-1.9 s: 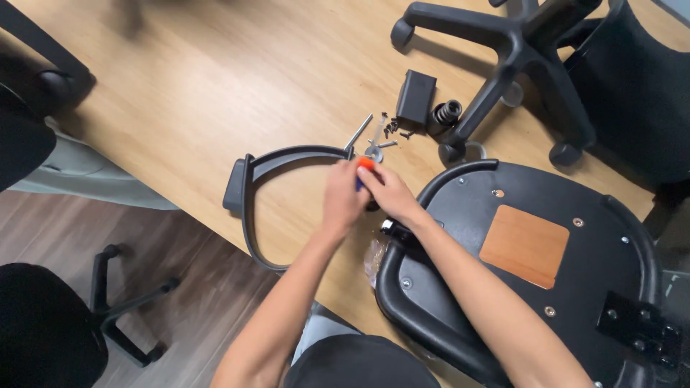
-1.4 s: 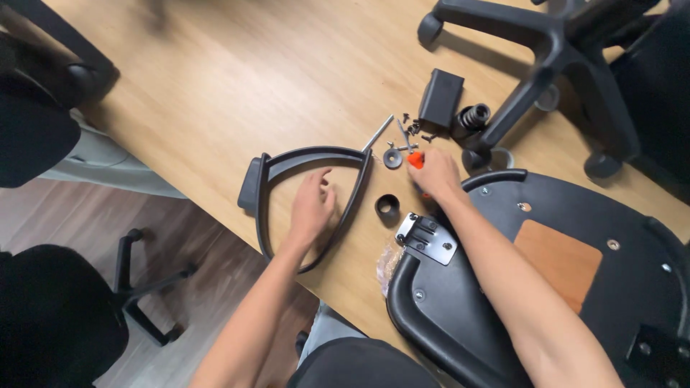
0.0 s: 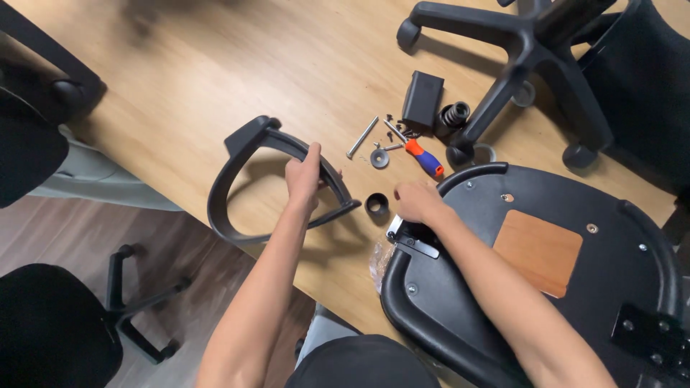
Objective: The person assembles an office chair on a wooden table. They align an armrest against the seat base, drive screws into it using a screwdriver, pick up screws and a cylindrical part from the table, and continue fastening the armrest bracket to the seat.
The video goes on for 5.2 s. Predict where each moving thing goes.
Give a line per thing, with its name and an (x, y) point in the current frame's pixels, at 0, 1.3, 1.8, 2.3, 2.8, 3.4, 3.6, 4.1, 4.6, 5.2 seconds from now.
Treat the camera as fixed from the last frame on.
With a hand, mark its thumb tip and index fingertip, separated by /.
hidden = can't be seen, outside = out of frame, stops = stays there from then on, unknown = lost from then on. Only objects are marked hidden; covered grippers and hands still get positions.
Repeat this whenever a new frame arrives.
black loop armrest: (275, 183) (301, 195) (308, 187) (337, 211) (369, 247) (413, 255) (432, 247) (435, 246) (429, 250) (431, 252)
black chair seat with brown patch: (534, 276) (534, 276) (556, 275) (588, 287) (608, 301) (645, 324) stops
left hand: (316, 142)/(321, 162) (343, 240)/(335, 203) (332, 243)/(323, 194) (354, 249)/(348, 238) (363, 303)/(363, 277) (414, 276)/(411, 268) (433, 278)/(425, 267) (442, 276)/(437, 264) (454, 269)/(460, 251) (455, 303)/(452, 238)
right hand: (401, 205)/(398, 202) (398, 206)/(409, 208) (412, 209)/(417, 206) (440, 209)/(443, 207) (455, 214)/(458, 210) (486, 233)/(485, 225) (486, 238)/(486, 230) (478, 234)/(479, 226) stops

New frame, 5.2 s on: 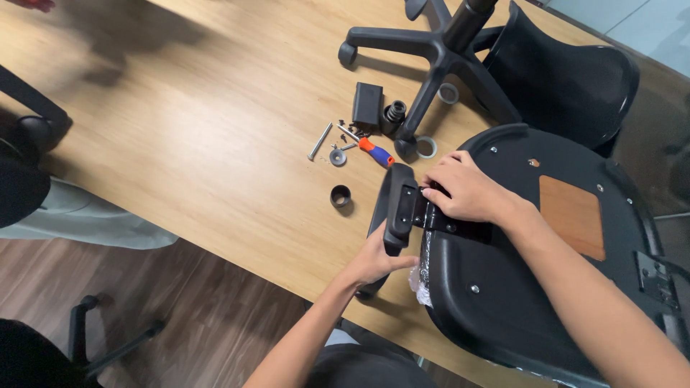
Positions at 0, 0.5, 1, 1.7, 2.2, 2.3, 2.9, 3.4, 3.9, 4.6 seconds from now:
black chair seat with brown patch: (556, 241) (556, 241) (556, 241) (556, 242) (564, 246) (564, 246) (555, 247) (557, 249) (544, 258) (544, 258)
left hand: (418, 263)/(408, 212) (414, 261)/(411, 214) (405, 208)/(415, 222) (416, 212)/(421, 218) (428, 217)/(421, 214) (427, 217)/(422, 211) (418, 215)/(421, 214) (419, 216)/(423, 217) (417, 221)/(425, 221) (410, 231)/(408, 241)
right hand: (426, 194)/(426, 191) (425, 195)/(427, 192) (425, 197)/(427, 193) (426, 200)/(429, 195) (435, 201)/(437, 185) (435, 201)/(436, 187) (430, 207)/(426, 195) (422, 207)/(429, 199) (404, 170)/(419, 169) (368, 163)/(373, 152)

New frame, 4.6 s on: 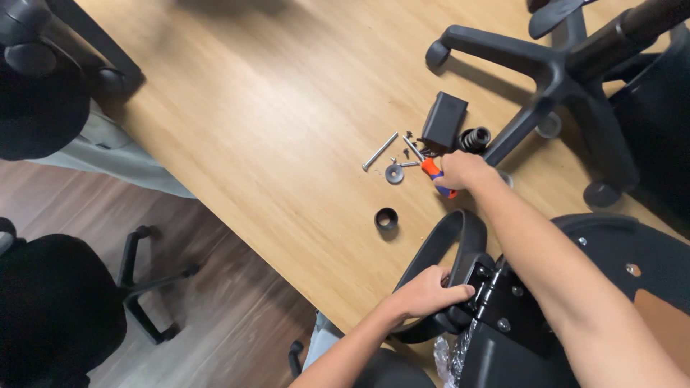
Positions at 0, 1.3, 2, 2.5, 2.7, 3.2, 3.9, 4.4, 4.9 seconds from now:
orange and blue screwdriver: (432, 170) (569, 301) (655, 386) outside outside outside outside outside outside
black loop armrest: (442, 275) (440, 296) (445, 310) (447, 311) (450, 315) (458, 310) stops
left hand: (469, 291)/(463, 297) (477, 286)/(475, 295) (493, 282)/(485, 284) (491, 285)/(485, 286) (492, 287)/(490, 287) (504, 284)/(500, 283) stops
right hand: (437, 184)/(445, 171) (553, 300)/(561, 264) (627, 364)/(633, 338) outside/(674, 367) outside outside (651, 363)/(681, 317) (645, 366)/(677, 315) (647, 368)/(682, 326)

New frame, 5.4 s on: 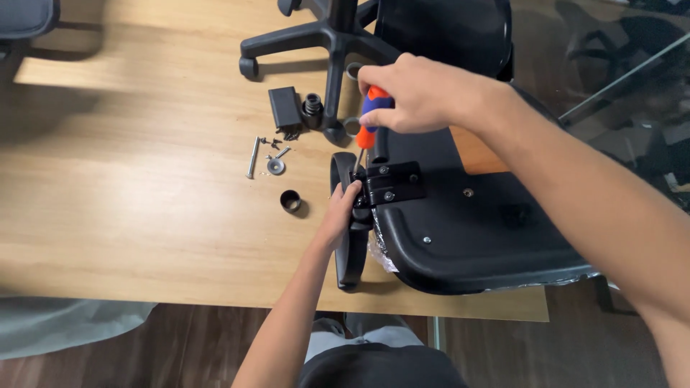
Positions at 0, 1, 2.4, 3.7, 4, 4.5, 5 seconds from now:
orange and blue screwdriver: (368, 131) (372, 132) (358, 148) (359, 155) (367, 150) (363, 149) (359, 150)
right hand: (366, 123)/(380, 98) (373, 124)/(378, 97) (355, 139)/(348, 113) (349, 120)/(360, 111) (365, 133)/(367, 120) (372, 141)/(364, 117) (366, 136)/(359, 114)

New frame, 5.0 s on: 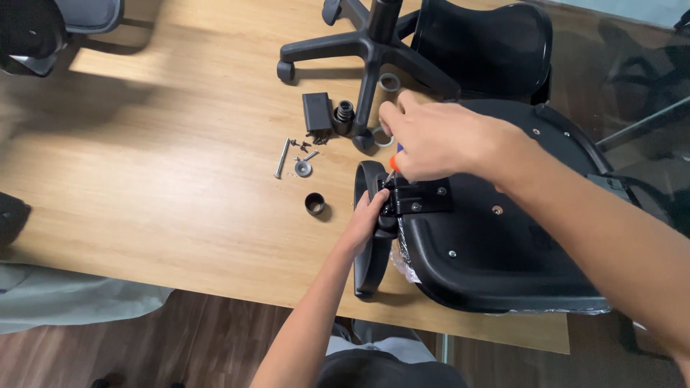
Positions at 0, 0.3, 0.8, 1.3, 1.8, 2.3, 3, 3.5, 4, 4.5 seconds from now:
orange and blue screwdriver: (396, 162) (400, 161) (403, 157) (403, 155) (395, 156) (407, 156) (413, 154) (407, 152) stops
right hand: (405, 149)/(398, 126) (400, 126)/(411, 117) (390, 126)/(404, 119) (396, 127)/(404, 122) (386, 134)/(392, 121) (410, 138)/(412, 127) (413, 115)/(428, 118) (404, 111)/(418, 110) (400, 121)/(418, 113) (396, 122)/(417, 121)

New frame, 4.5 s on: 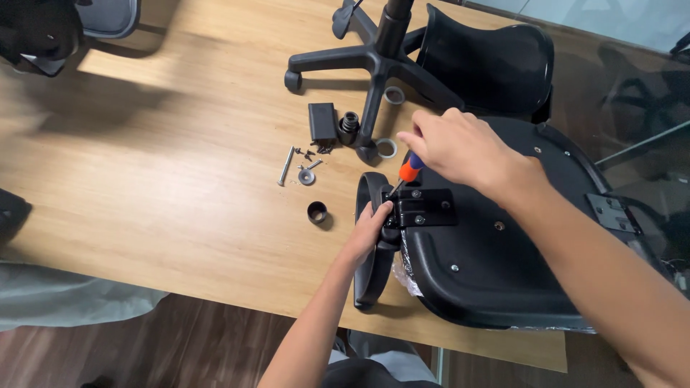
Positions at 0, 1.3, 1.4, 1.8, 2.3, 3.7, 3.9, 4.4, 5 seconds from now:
right hand: (404, 137)/(423, 137) (430, 146)/(429, 135) (423, 146)/(421, 139) (424, 155)/(430, 141) (419, 127)/(431, 128) (421, 149)/(419, 136) (409, 148)/(417, 143) (405, 169)/(416, 157) (423, 179)/(426, 156)

